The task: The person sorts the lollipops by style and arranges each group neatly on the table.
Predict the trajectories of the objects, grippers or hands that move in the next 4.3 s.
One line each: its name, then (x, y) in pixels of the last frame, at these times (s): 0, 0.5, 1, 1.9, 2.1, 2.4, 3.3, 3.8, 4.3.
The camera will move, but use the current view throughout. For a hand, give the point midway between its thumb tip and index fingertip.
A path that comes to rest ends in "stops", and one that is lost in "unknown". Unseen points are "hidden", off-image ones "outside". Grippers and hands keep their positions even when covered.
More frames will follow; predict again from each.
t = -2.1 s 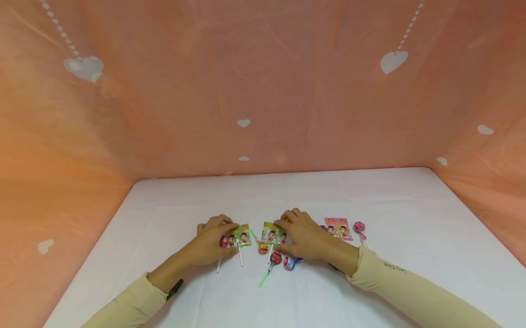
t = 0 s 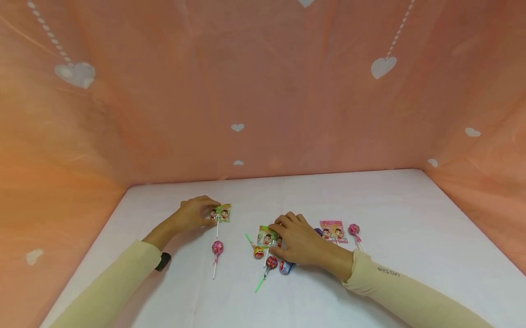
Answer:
flat lollipop in green packet: (270, 237) (270, 237) (269, 237) (271, 235) (271, 236) (271, 236) (271, 235) (272, 228) (264, 220)
right hand: (266, 239) (266, 239) (266, 239) (267, 239) (267, 239) (268, 239) (268, 238) (268, 231) (261, 222)

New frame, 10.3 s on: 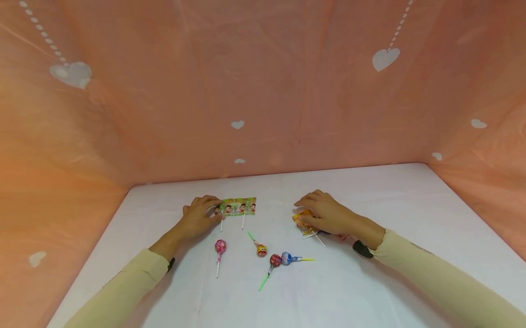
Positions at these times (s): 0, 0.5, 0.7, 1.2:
right hand: (295, 213) (308, 222) stops

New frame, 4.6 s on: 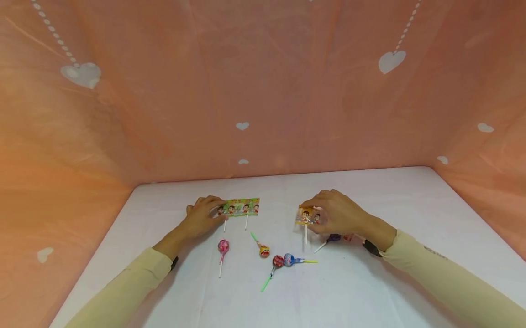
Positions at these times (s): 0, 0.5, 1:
flat lollipop in orange packet: (308, 216) (300, 211) (287, 204)
right hand: (302, 218) (293, 213) (281, 206)

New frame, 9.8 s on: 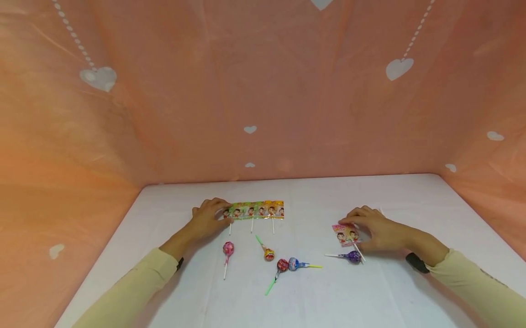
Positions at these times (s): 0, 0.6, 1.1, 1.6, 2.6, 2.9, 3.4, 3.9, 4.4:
flat lollipop in pink packet: (346, 234) (346, 233) (344, 233) (345, 228) (335, 215) (329, 213) (323, 211) (317, 209) (311, 208)
right hand: (344, 236) (345, 236) (344, 235) (346, 230) (335, 219) (329, 216) (323, 214) (316, 210) (311, 210)

